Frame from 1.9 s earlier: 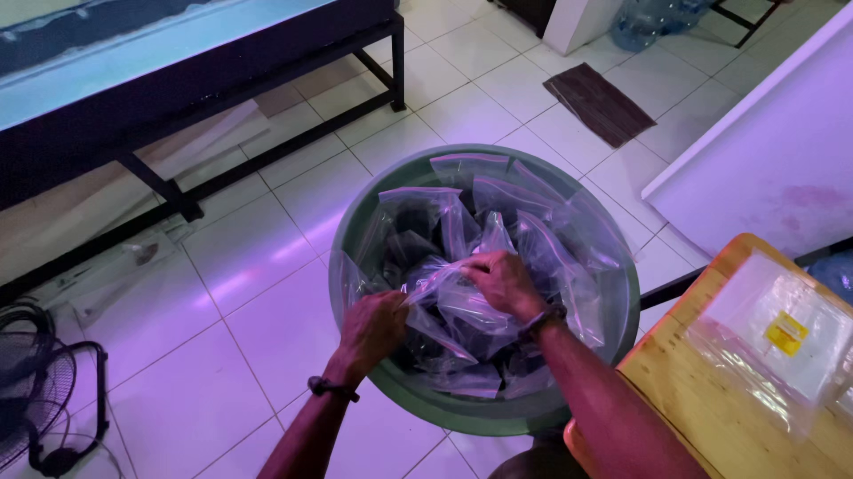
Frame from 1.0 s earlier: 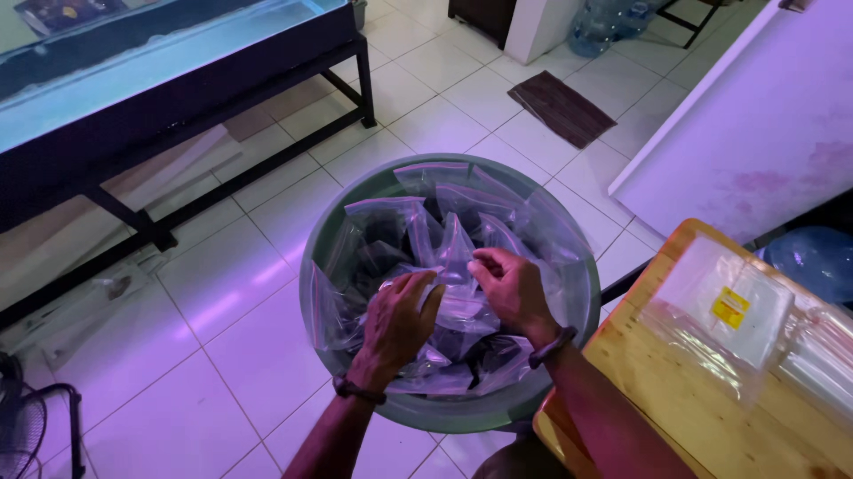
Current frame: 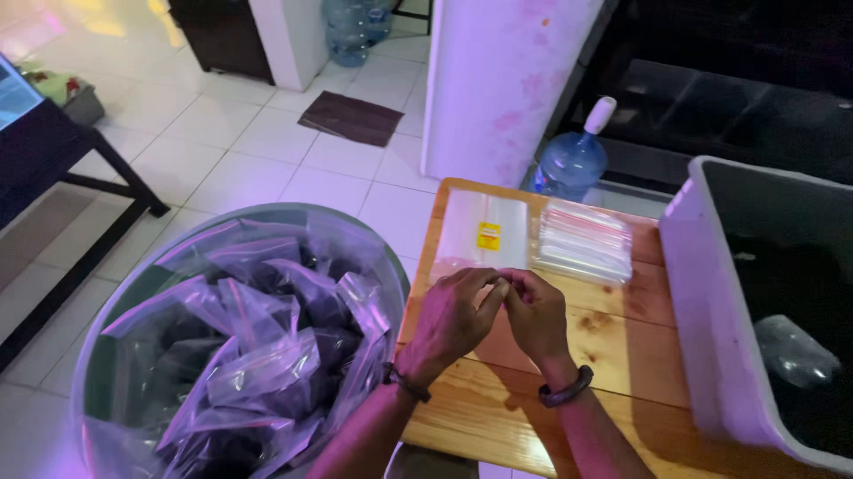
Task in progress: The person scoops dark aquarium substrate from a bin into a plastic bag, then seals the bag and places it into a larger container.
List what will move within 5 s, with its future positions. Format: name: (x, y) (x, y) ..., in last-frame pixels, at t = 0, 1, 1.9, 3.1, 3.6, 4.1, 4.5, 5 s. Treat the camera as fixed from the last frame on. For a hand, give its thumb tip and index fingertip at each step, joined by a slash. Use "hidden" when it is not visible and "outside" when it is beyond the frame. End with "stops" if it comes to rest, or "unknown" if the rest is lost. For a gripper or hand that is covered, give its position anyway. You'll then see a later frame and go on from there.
stack of red-striped zip bags: (584, 241) (584, 241) (592, 244) (596, 243) (594, 247) (618, 249) (639, 263) (639, 263)
left hand: (506, 285)/(502, 277) (563, 288)/(556, 272) (556, 297)/(548, 288) (557, 296)/(557, 283) (556, 277)/(558, 253) (569, 258)/(566, 227) (570, 286)/(586, 259) (610, 340)/(581, 330)
right hand: (499, 284)/(494, 275) (587, 286)/(597, 293) (602, 283)/(634, 264) (601, 286)/(617, 266) (586, 299)/(593, 292) (589, 299)/(609, 280) (591, 312)/(586, 307) (592, 333)/(585, 336)

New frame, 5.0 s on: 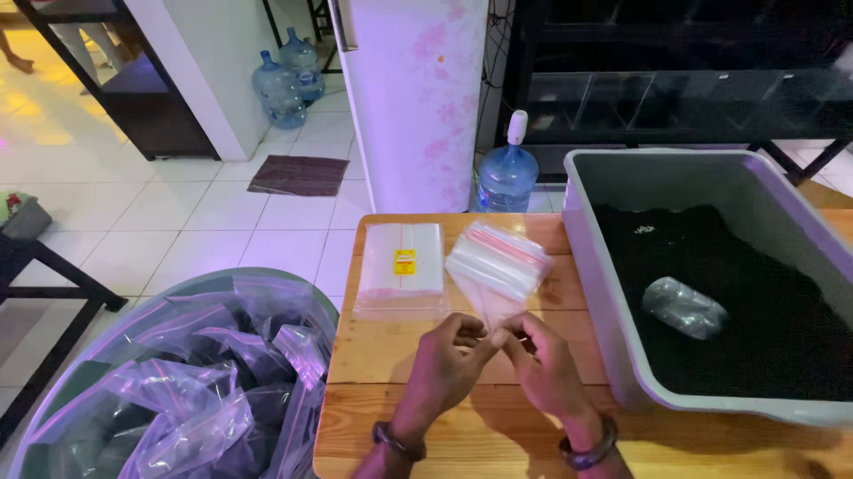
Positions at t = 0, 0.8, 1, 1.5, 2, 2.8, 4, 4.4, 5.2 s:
clear zip bag with red seal: (490, 303) (527, 311) (534, 319) (516, 330) (516, 331) (530, 337) (623, 355) (651, 336) (702, 281)
left hand: (504, 336)/(486, 333) (533, 338)/(525, 335) (526, 336)/(525, 337) (508, 325)/(509, 348) (513, 333)/(522, 336) (527, 335)/(508, 356) (605, 308)/(625, 300) (629, 317)/(600, 319) (679, 277)/(681, 281)
right hand: (495, 333)/(493, 337) (529, 341)/(533, 349) (517, 346)/(533, 357) (513, 345)/(510, 348) (516, 347)/(510, 338) (536, 340)/(532, 347) (675, 339)/(632, 293) (705, 316)/(667, 284) (687, 311)/(701, 307)

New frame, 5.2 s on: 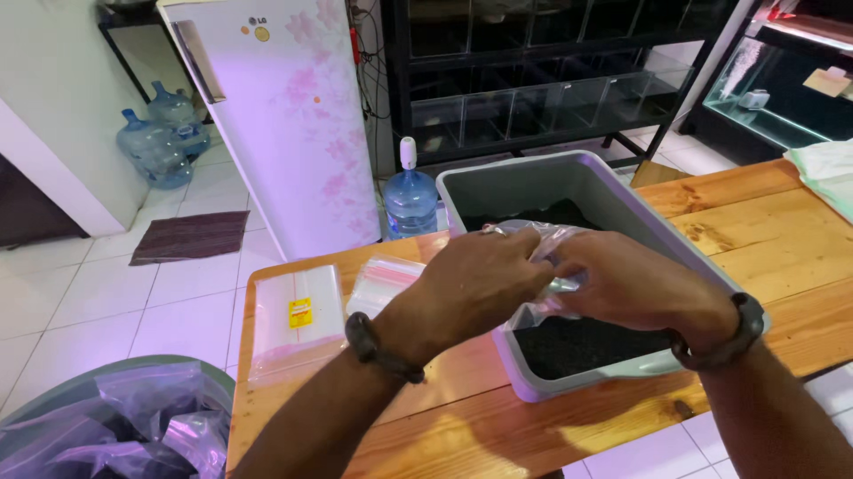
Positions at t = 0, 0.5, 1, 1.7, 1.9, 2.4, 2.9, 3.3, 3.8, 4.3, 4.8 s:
clear zip bag with red seal: (544, 277) (579, 241) (590, 222) (573, 252) (569, 262) (567, 268) (557, 264) (545, 257) (557, 259) (564, 267) (551, 259)
clear cut-bottle scoop: (545, 295) (545, 295) (553, 306) (599, 310) (594, 314) (628, 297) (569, 330) (598, 287) (629, 200) (599, 200) (626, 256)
left hand: (526, 277)/(530, 280) (553, 241)/(536, 236) (559, 227)/(550, 221) (543, 251)/(549, 246) (539, 258)/(547, 255) (532, 268)/(546, 258) (524, 263)/(532, 254) (526, 246)/(520, 240) (550, 239)/(532, 242) (555, 244)/(549, 238) (537, 239)/(529, 232)
right hand: (538, 306)/(549, 299) (677, 195)/(663, 196) (543, 300)/(560, 299) (614, 340)/(595, 288) (604, 335)/(579, 289) (637, 290)/(622, 283) (556, 337)/(563, 331) (599, 317)/(579, 282) (641, 244)/(624, 181) (619, 204)/(570, 187) (660, 255)/(628, 236)

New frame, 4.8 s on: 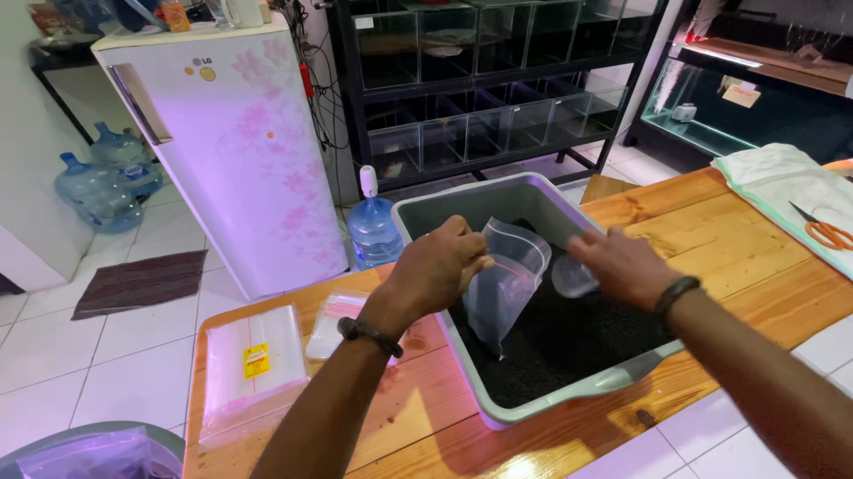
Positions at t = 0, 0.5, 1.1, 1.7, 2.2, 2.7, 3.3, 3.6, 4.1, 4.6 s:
clear cut-bottle scoop: (576, 274) (539, 339) (585, 251) (528, 232) (581, 259) (546, 337) (590, 252) (568, 210) (526, 222) (571, 267)
right hand: (608, 269)/(578, 253) (537, 343)/(522, 336) (595, 289)/(570, 242) (550, 228)/(518, 218) (617, 270)/(580, 232) (543, 350)/(533, 333) (596, 289)/(574, 243) (591, 246)/(572, 184) (556, 228)/(512, 206) (601, 273)/(574, 250)

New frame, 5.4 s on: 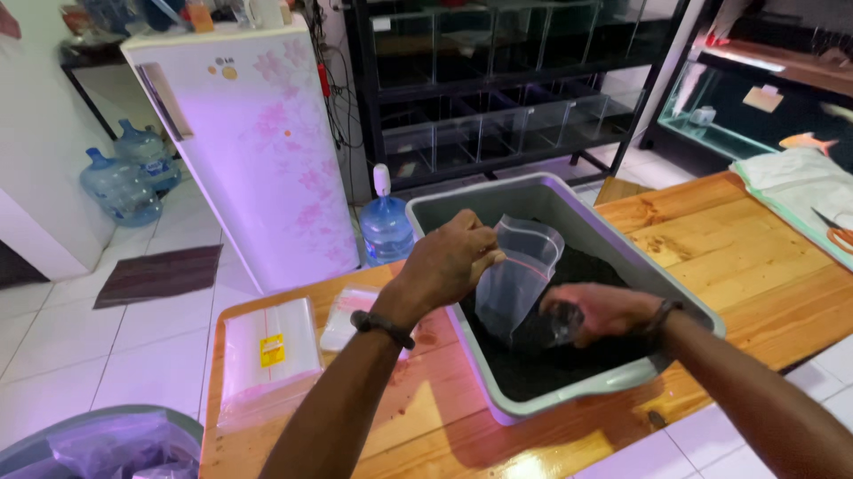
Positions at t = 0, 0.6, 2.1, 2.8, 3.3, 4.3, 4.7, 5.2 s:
clear cut-bottle scoop: (553, 325) (603, 223) (555, 347) (611, 256) (546, 229) (575, 329) (571, 313) (604, 218)
right hand: (574, 345)/(548, 316) (624, 250)/(593, 200) (556, 349)/(540, 343) (625, 290)/(593, 244) (577, 234)/(533, 211) (572, 330)/(560, 323) (588, 339)/(559, 305) (625, 257)/(602, 208)

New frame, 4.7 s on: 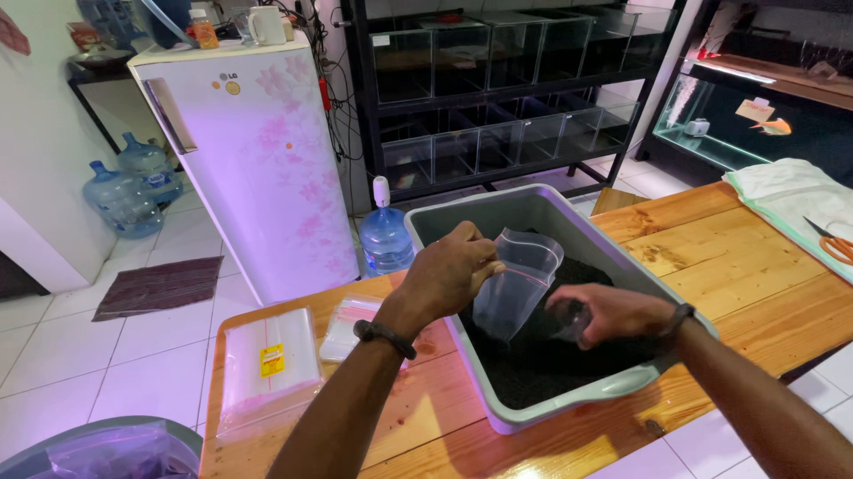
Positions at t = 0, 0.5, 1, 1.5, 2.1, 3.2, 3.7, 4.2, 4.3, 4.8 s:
clear cut-bottle scoop: (565, 321) (595, 226) (536, 236) (604, 257) (549, 351) (547, 230) (571, 216) (565, 319) (561, 329) (574, 321)
right hand: (583, 346)/(554, 313) (616, 264)/(593, 217) (558, 225)/(526, 219) (633, 273)/(606, 233) (553, 364)/(535, 351) (572, 241)/(539, 204) (605, 234)/(572, 183) (574, 311)/(552, 302) (562, 326)/(544, 315) (588, 349)/(556, 315)

